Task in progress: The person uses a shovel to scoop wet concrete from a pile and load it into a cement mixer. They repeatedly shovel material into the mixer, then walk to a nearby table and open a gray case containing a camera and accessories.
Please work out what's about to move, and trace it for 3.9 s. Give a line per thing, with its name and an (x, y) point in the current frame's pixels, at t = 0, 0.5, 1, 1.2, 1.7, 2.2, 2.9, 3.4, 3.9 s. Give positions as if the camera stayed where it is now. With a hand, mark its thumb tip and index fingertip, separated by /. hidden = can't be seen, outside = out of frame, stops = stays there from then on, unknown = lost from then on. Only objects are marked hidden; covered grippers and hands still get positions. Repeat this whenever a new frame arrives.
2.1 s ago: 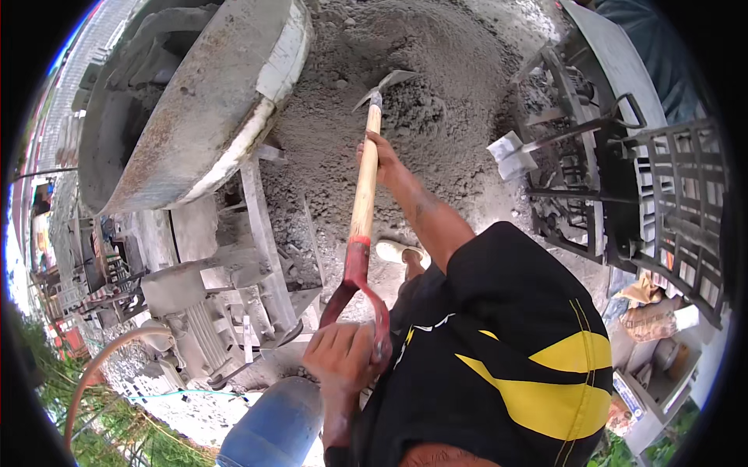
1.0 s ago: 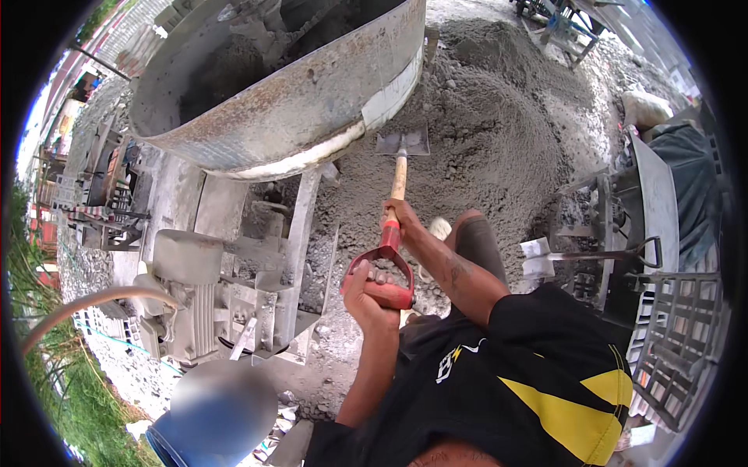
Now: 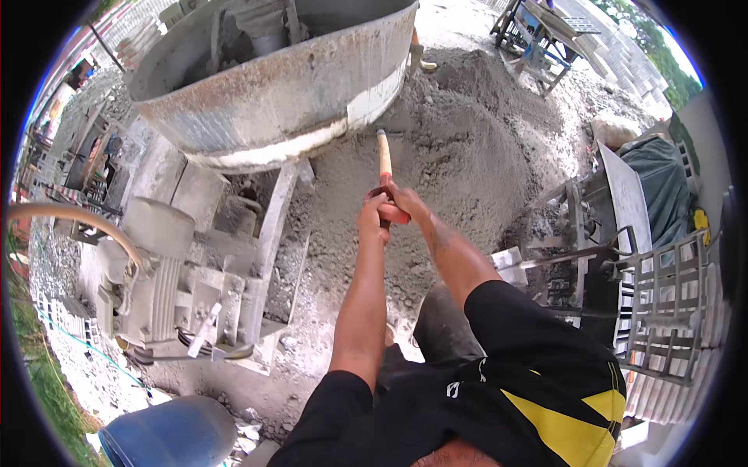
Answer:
wooden shovel with red D-handle: (385, 158) (442, 204) (492, 276) (495, 288) (436, 308) (380, 172) (372, 121) (367, 155) (402, 172)
left hand: (382, 192)/(383, 188) (459, 243)/(459, 247) (521, 330)/(515, 335) (517, 347)/(510, 348) (497, 452)/(490, 455) (353, 221)/(357, 232) (344, 139)/(346, 141) (355, 199)/(358, 202) (406, 220)/(406, 218)
right hand: (389, 179)/(388, 194) (452, 229)/(440, 242) (492, 314)/(463, 319) (496, 342)/(468, 344) (404, 254)/(394, 269) (366, 191)/(369, 198) (368, 132)/(366, 139) (370, 184)/(374, 206) (411, 204)/(411, 214)

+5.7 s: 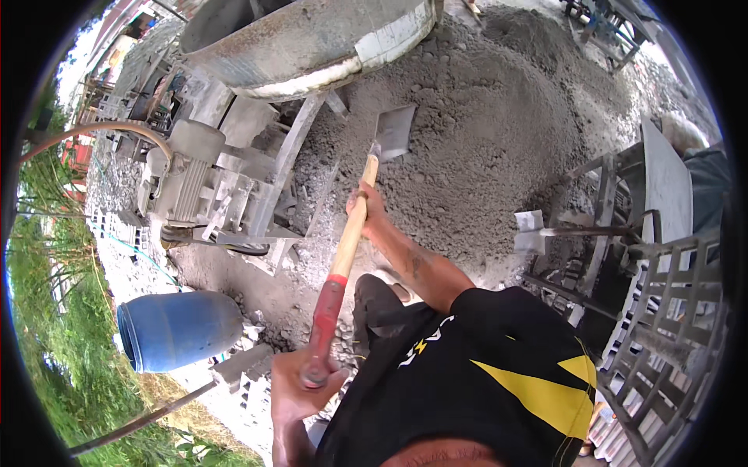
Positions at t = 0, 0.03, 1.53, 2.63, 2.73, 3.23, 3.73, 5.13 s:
wooden shovel with red D-handle: (358, 215) (352, 212) (351, 70) (408, 137) (408, 159) (394, 244) (377, 237) (318, 139)
left hand: (343, 372)/(333, 372) (323, 364)/(316, 365) (332, 87)/(332, 88) (417, 179)/(414, 181) (423, 209)/(420, 211) (429, 320)/(417, 309) (389, 380)/(378, 373) (276, 179)/(277, 184)
right hand: (368, 178)/(357, 193) (362, 176)/(354, 190) (352, 81)/(357, 93) (425, 165)/(411, 178) (428, 191)/(412, 200) (410, 290)/(376, 285) (394, 216)/(372, 223) (330, 156)/(331, 159)

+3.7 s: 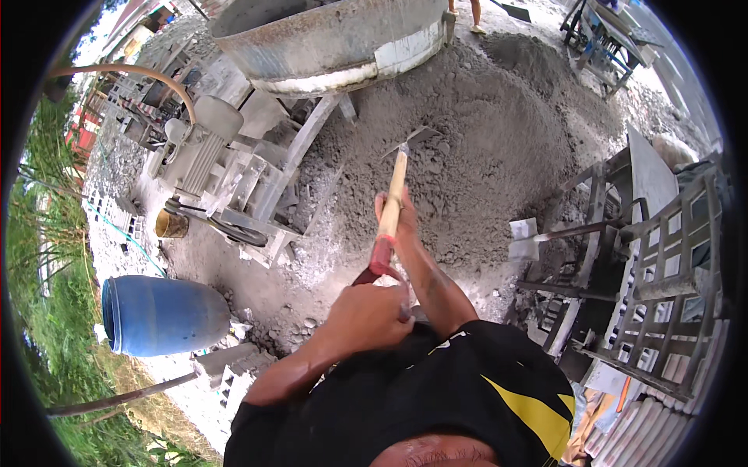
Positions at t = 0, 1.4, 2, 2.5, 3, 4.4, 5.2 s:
wooden shovel with red D-handle: (395, 193) (341, 125) (354, 166) (349, 160) (358, 182) (357, 80) (361, 133)
left hand: (401, 323)/(389, 317) (299, 150)/(299, 155) (303, 222)/(301, 226) (273, 242)/(266, 241) (285, 305)/(279, 297) (318, 95)/(316, 101) (344, 180)/(345, 179)
right hand: (407, 189)/(386, 194) (347, 145)/(347, 148) (362, 161)/(364, 165) (354, 159)/(358, 164) (371, 169)/(373, 177) (354, 96)/(353, 98) (356, 163)/(360, 182)

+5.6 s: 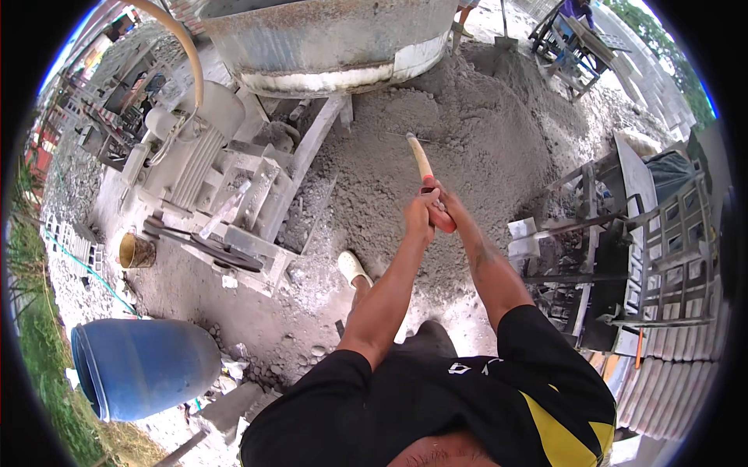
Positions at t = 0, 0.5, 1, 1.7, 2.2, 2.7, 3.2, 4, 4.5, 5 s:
wooden shovel with red D-handle: (421, 159) (454, 248) (431, 279) (382, 125) (374, 90) (370, 95) (377, 128) (441, 203) (474, 265) (444, 309)
left hand: (434, 191)/(433, 196) (491, 303)/(482, 305) (487, 402)/(472, 401) (351, 146)/(349, 155) (327, 90)/(332, 99) (339, 111)/(340, 113) (352, 178)/(352, 179) (458, 240)/(454, 245) (488, 344)/(483, 338) (476, 455)/(470, 458)
right hand: (436, 183)/(425, 193) (472, 279)/(449, 281) (428, 245)/(404, 249) (369, 147)/(371, 152) (363, 120)/(365, 124) (364, 113)/(356, 128) (364, 168)/(366, 180) (448, 235)/(432, 233) (469, 321)/(449, 319) (403, 277)/(397, 293)

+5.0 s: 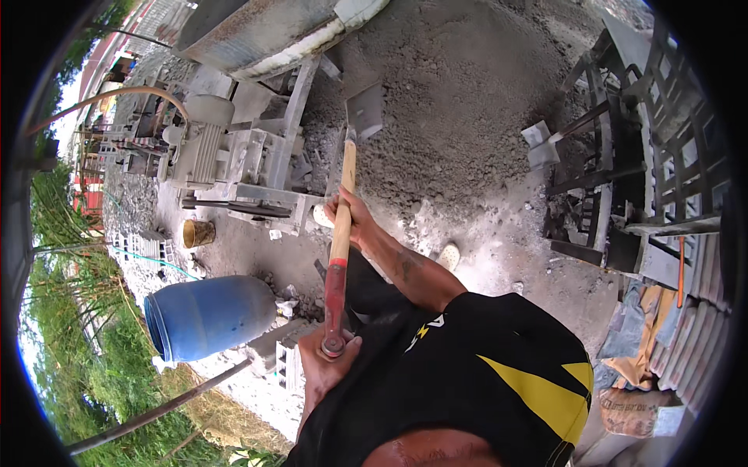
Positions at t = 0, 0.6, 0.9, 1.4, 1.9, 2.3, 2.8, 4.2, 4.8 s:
wooden shovel with red D-handle: (345, 201) (323, 105) (332, 51) (330, 25) (330, 38) (337, 55) (360, 67) (364, 134) (330, 83)
left hand: (351, 344)/(344, 345) (270, 157)/(273, 165) (307, 70)/(306, 75) (302, 44)/(303, 46) (316, 58)/(317, 59) (332, 80)/(333, 82) (354, 90)/(357, 96) (400, 246)/(387, 242) (290, 124)/(290, 129)
right hand: (342, 185)/(339, 200) (329, 106)/(331, 113) (336, 70)/(338, 73) (332, 50)/(334, 56) (333, 52)/(334, 64) (352, 75)/(353, 87) (380, 90)/(374, 97) (398, 142)/(369, 154) (338, 91)/(340, 99)

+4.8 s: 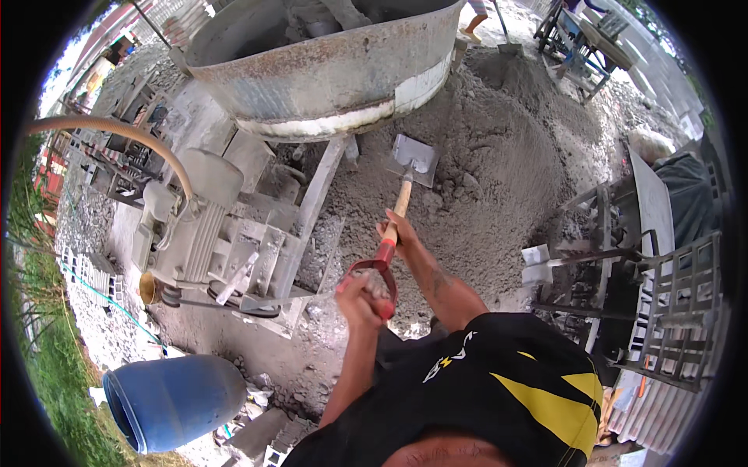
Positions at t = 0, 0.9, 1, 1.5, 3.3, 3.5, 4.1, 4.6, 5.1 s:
wooden shovel with red D-handle: (399, 211) (388, 128) (388, 124) (386, 163) (513, 342) (499, 338) (400, 262) (392, 156) (387, 119)
left hand: (363, 278)/(362, 284) (354, 138)/(352, 147) (357, 141)/(359, 145) (364, 217)/(365, 215) (530, 415)/(522, 410) (530, 426)/(521, 424) (354, 370)/(354, 379) (356, 185)/(361, 194) (354, 133)/(354, 140)
right hand: (389, 208)/(387, 218) (375, 139)/(375, 148) (374, 139)/(376, 154) (376, 203)/(380, 214) (492, 372)/(473, 374) (474, 325)/(454, 330) (388, 241)/(388, 251) (383, 175)/(386, 180) (381, 141)/(377, 148)

